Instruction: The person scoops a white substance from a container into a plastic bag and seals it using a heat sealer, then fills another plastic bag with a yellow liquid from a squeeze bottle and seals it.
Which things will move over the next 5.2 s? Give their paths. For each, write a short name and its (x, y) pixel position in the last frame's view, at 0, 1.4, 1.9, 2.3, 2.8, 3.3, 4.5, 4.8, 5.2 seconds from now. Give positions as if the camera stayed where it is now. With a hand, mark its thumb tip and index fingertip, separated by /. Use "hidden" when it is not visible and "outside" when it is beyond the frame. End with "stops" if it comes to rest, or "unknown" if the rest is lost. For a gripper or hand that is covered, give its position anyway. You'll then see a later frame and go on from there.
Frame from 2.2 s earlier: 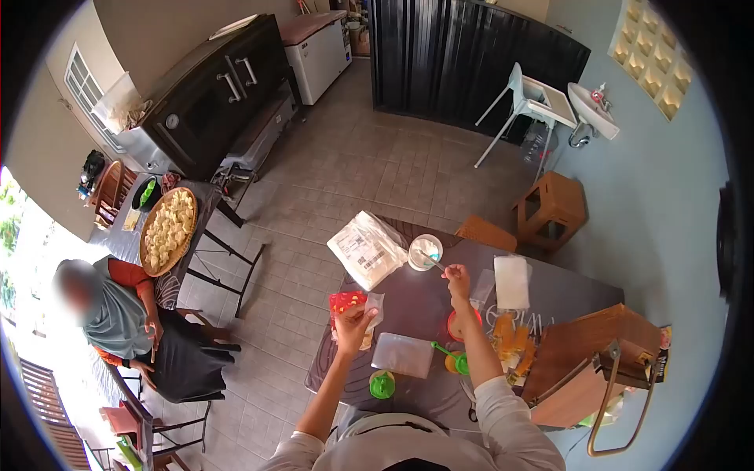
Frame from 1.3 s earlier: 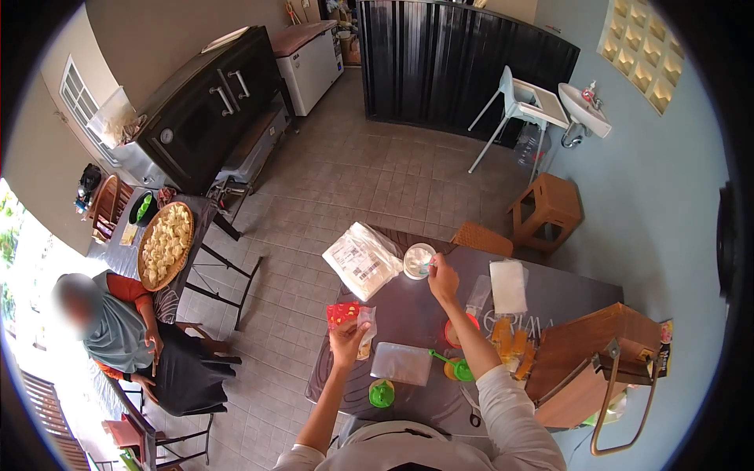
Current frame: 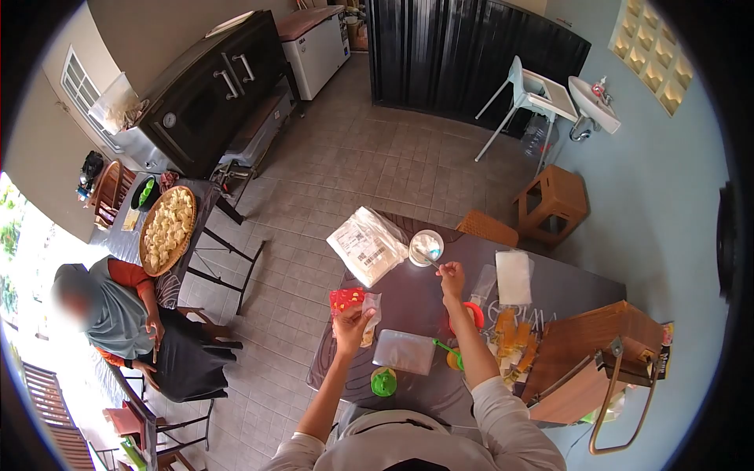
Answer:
small clear plastic bag: (371, 310) (373, 311) (387, 289) (403, 272) (414, 268) (416, 272) (392, 259) (432, 305) (465, 398)
metal spoon: (434, 263) (431, 258) (440, 256) (449, 256) (447, 262) (443, 260) (431, 255) stops
left hand: (372, 312)/(370, 306) (374, 312)/(372, 307) (391, 288)/(387, 284) (411, 272)/(407, 267) (417, 271)/(414, 265) (421, 271)/(420, 264) (383, 268)/(380, 239) (393, 334)/(383, 282) (420, 387)/(408, 351)
right hand: (439, 264)/(444, 265) (441, 268)/(445, 268) (451, 263)/(455, 262) (466, 258)/(473, 257) (468, 264)/(474, 262) (464, 263)/(459, 258) (387, 273)/(392, 264) (420, 309)/(425, 305) (459, 396)/(462, 395)

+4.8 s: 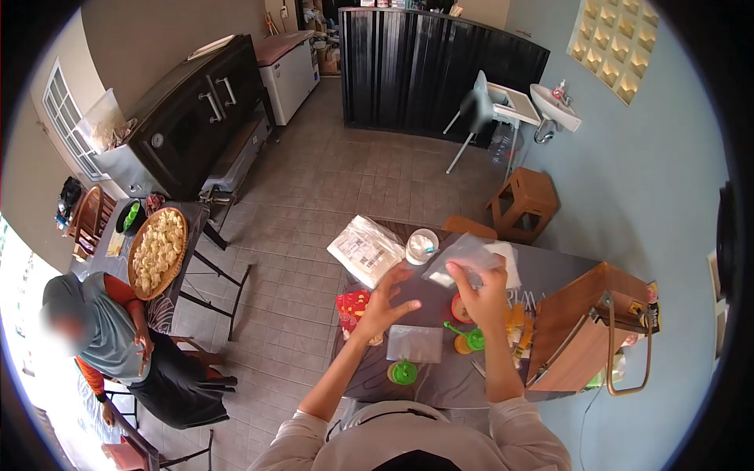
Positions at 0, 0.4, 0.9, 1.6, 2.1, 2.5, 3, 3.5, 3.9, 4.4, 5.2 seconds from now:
small clear plastic bag: (459, 261) (495, 349) (527, 402) (589, 398) (549, 401) (554, 410) (570, 422) (602, 420) (594, 419) (609, 407) (585, 373)
left hand: (421, 305)/(404, 263) (451, 352)/(434, 323) (507, 416)/(500, 394) (525, 420)/(528, 396) (515, 405)/(515, 391) (521, 420)/(526, 406) (540, 428)/(545, 408) (572, 439)/(574, 406) (578, 428)/(579, 415) (579, 438)/(580, 403) (573, 396)/(575, 394)
right hand: (451, 267)/(454, 263) (489, 349)/(492, 346) (528, 408)/(529, 405) (577, 405)/(581, 400) (550, 406)/(556, 405) (548, 420)/(550, 414) (566, 425)/(570, 419) (597, 421)/(598, 416) (602, 423)/(602, 418) (621, 411)/(620, 408) (623, 394)/(631, 382)

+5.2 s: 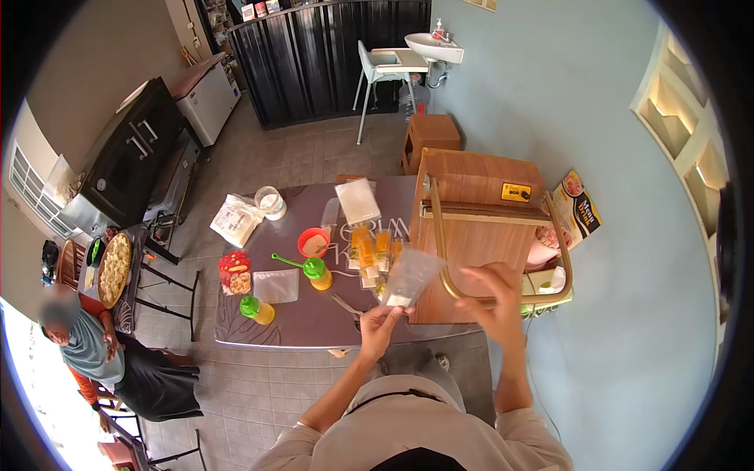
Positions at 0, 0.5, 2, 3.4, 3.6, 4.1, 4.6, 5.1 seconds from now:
small clear plastic bag: (410, 278) (392, 246) (448, 210) (449, 194) stops
heat sealer's gold lever handle: (508, 299) (524, 275) (523, 162) (509, 299) (508, 300) (506, 302) (502, 304) (499, 308)
left hand: (399, 309)/(407, 307) (396, 281)/(403, 284) (450, 229)/(455, 232) stops
right hand: (456, 296)/(468, 275) (534, 272)/(549, 270) (548, 149)/(567, 163) (518, 277)/(530, 283) unknown

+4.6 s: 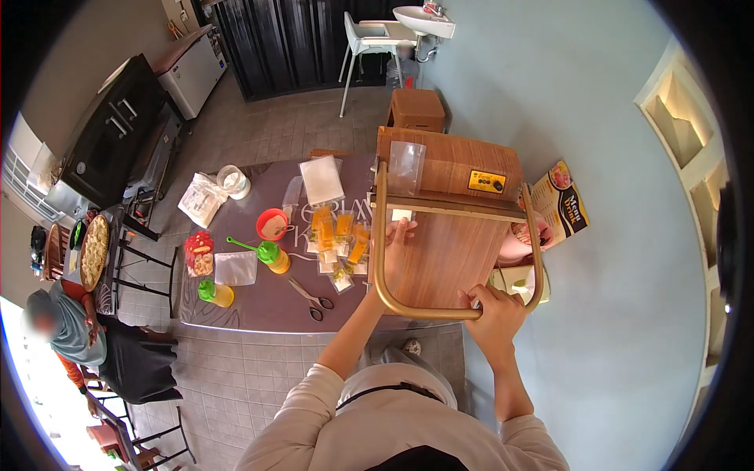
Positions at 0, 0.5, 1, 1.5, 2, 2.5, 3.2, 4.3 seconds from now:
heat sealer's gold lever handle: (454, 313) (450, 316) (450, 315) (452, 315) (453, 315) (455, 313) (482, 226) (482, 234)
left hand: (405, 220)/(413, 226) (403, 221)/(411, 226) (402, 223)/(411, 226) (404, 224)/(411, 228) (403, 222)/(409, 226) (403, 224)/(410, 228) (405, 218)/(405, 223) (395, 219)/(397, 219)
right hand: (465, 293)/(478, 302) (477, 298)/(478, 312) (475, 298)/(478, 311) (475, 300)/(478, 313) (474, 301)/(479, 314) (474, 301)/(478, 312) (533, 211)/(536, 234) (531, 221)/(535, 238)

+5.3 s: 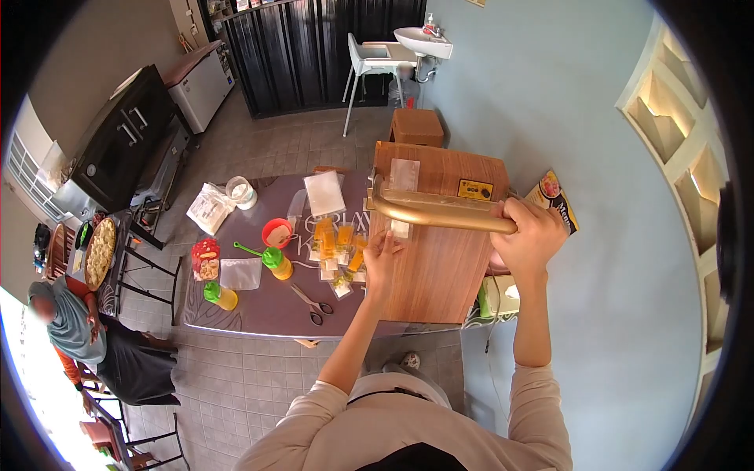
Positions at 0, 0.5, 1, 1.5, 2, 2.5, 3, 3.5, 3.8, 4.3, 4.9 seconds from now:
heat sealer's gold lever handle: (462, 219) (461, 231) (461, 233) (459, 270) (453, 297) (446, 306) stops
right hand: (506, 209)/(512, 223) (503, 225)/(503, 230) (501, 224)/(503, 232) (486, 257)/(493, 268) (472, 283)/(478, 292) (463, 295)/(469, 301) (463, 296)/(467, 302) stops

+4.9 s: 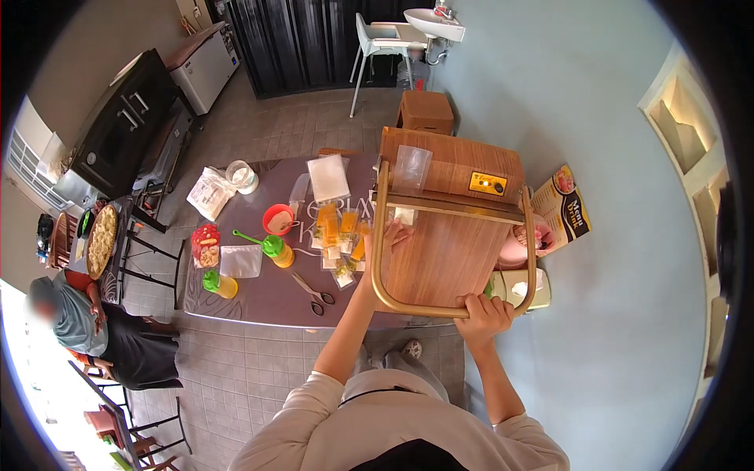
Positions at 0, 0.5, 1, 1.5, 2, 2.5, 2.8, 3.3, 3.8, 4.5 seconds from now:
small clear plastic bag: (409, 184) (409, 183) (409, 179) (411, 181) (418, 213) (304, 255) (300, 249) (326, 320) (313, 342) (238, 320)
heat sealer's gold lever handle: (449, 312) (448, 312) (474, 249) (487, 135) (486, 135) (466, 294) (444, 310) (456, 312) stops
left hand: (397, 220)/(401, 225) (397, 220)/(404, 225) (400, 222)/(400, 224) (405, 222)/(405, 225) (401, 241)/(406, 242) (295, 283)/(304, 282) (276, 294)/(288, 289) (290, 330)/(295, 327) (285, 360)/(291, 355) (223, 338)/(220, 321)
right hand: (470, 298)/(471, 310) (470, 297)/(473, 310) (518, 234)/(521, 251) (533, 135)/(540, 150) (532, 136)/(540, 147) (487, 280)/(496, 294) (447, 310)/(454, 309) (308, 320)/(310, 310) (308, 337)/(308, 334) (235, 319)/(240, 319)

